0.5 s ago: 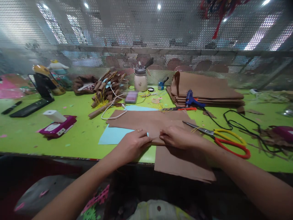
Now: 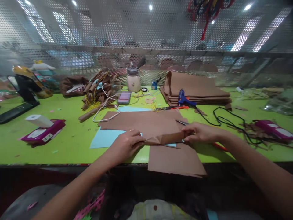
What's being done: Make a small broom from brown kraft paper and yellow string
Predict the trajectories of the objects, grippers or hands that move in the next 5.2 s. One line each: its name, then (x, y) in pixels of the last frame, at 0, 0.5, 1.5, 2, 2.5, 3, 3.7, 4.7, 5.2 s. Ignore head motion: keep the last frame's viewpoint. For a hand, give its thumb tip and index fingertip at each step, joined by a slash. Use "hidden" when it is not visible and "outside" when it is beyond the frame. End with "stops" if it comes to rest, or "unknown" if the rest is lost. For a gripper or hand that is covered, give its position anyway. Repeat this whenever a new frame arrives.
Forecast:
right hand: (185, 141)/(182, 140) (205, 140)/(203, 139) (161, 140)/(150, 138) (172, 141)/(164, 137) (158, 146)/(158, 146) (160, 140)/(157, 141) (161, 140)/(160, 142) (163, 145)/(162, 143) (164, 140)/(162, 142)

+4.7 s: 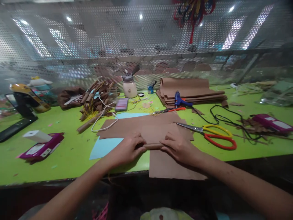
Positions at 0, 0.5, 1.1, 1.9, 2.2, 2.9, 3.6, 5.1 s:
left hand: (147, 147)/(146, 149) (147, 147)/(149, 146) (149, 146)/(149, 148) (148, 147)/(150, 147) (148, 147)/(149, 148) (147, 147)/(151, 144) (148, 148)/(147, 148) (147, 145)/(147, 145)
right hand: (163, 149)/(162, 147) (164, 144)/(162, 147) (159, 145)/(161, 148) (166, 145)/(168, 146) (170, 141)/(174, 142) (163, 147)/(163, 149) (162, 146)/(160, 145) (167, 140)/(168, 141)

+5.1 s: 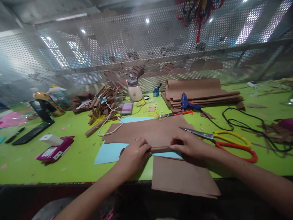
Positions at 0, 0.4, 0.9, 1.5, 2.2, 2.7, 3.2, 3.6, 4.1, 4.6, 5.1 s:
brown kraft paper broom roll with yellow string: (157, 149) (158, 148) (157, 146) (156, 146) (155, 145) (155, 143) (156, 141) (156, 140) (154, 142) (154, 139) (155, 138)
left hand: (151, 152)/(151, 152) (151, 150)/(151, 149) (151, 149)/(149, 150) (150, 147)/(147, 150) (149, 145)/(147, 147) (148, 144)/(148, 146) (149, 142)/(149, 142) (148, 142)/(149, 141) (147, 142)/(148, 146) (142, 142)/(149, 140) (145, 142)/(152, 138)
right hand: (172, 147)/(173, 149) (172, 147)/(173, 151) (171, 144)/(168, 145) (175, 143)/(172, 144) (173, 140)/(174, 145) (176, 142)/(171, 142) (172, 141)/(171, 141) (171, 141)/(173, 143) (171, 139)/(171, 142) (172, 138)/(170, 140) (172, 139)/(167, 138)

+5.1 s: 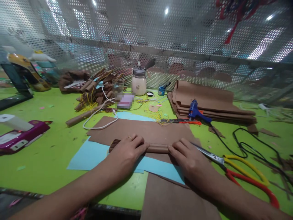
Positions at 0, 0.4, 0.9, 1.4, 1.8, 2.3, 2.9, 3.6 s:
brown kraft paper broom roll with yellow string: (154, 149) (154, 147) (154, 147) (152, 147) (146, 140) (136, 135) (145, 139) (145, 148)
left hand: (141, 151)/(150, 147) (140, 150)/(149, 145) (143, 148)/(149, 146) (145, 147)/(153, 137) (146, 164)/(151, 164) (145, 136)/(147, 136) (147, 139)/(152, 138) (137, 126)/(147, 129)
right hand: (175, 155)/(168, 151) (173, 154)/(169, 153) (172, 152)/(170, 152) (167, 151)/(164, 148) (167, 149)/(165, 150) (160, 156)/(149, 140) (161, 157)/(156, 166) (159, 164)/(145, 172)

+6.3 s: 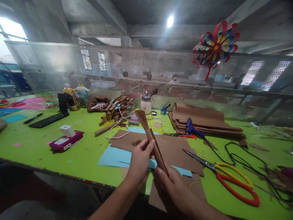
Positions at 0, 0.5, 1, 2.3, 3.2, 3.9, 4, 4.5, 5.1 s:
brown kraft paper broom roll with yellow string: (154, 147) (152, 142) (146, 142) (156, 143) (156, 146) (153, 143) stops
blue hot glue gun: (191, 128) (191, 128) (191, 128) (190, 125) (191, 127) (191, 123) (195, 120) (211, 115) (197, 137)
left hand: (158, 142)/(158, 142) (154, 139)/(153, 141) (146, 135)/(145, 135) (160, 135)/(160, 136) (161, 137)/(160, 139) (158, 135)/(158, 136) (157, 135)/(157, 135) (157, 135)/(157, 136) (157, 135)/(156, 138)
right hand: (157, 169)/(152, 167) (157, 170)/(154, 169) (214, 196)/(201, 185) (192, 134)/(191, 136) (207, 142)/(204, 144) (196, 128)/(193, 122) (197, 126)/(196, 121) (206, 118)/(202, 119) (199, 144)/(192, 145)

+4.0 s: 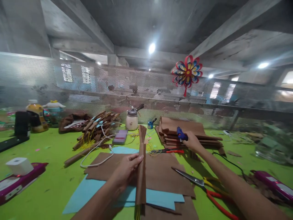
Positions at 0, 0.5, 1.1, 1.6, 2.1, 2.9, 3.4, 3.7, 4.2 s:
brown kraft paper broom roll with yellow string: (141, 167) (141, 167) (141, 170) (140, 170) (141, 170) (140, 168) (145, 169) (147, 171) (150, 173)
blue hot glue gun: (181, 135) (195, 130) (185, 156) (178, 148) (180, 160) (177, 169) (182, 162) (179, 157) (179, 154)
left hand: (146, 158)/(146, 158) (146, 158)/(146, 158) (145, 158)/(145, 160) (146, 159)/(145, 162) (146, 159)/(146, 161) (145, 158)/(146, 159) (149, 162)/(148, 165) (151, 163)/(153, 165) (153, 166)/(157, 166)
right hand: (184, 141)/(182, 135) (190, 134)/(187, 134) (188, 164)/(182, 165) (181, 152)/(176, 155) (184, 167)/(178, 172) (183, 177)/(177, 180) (186, 168)/(180, 175) (183, 162)/(181, 173) (182, 161)/(181, 170)

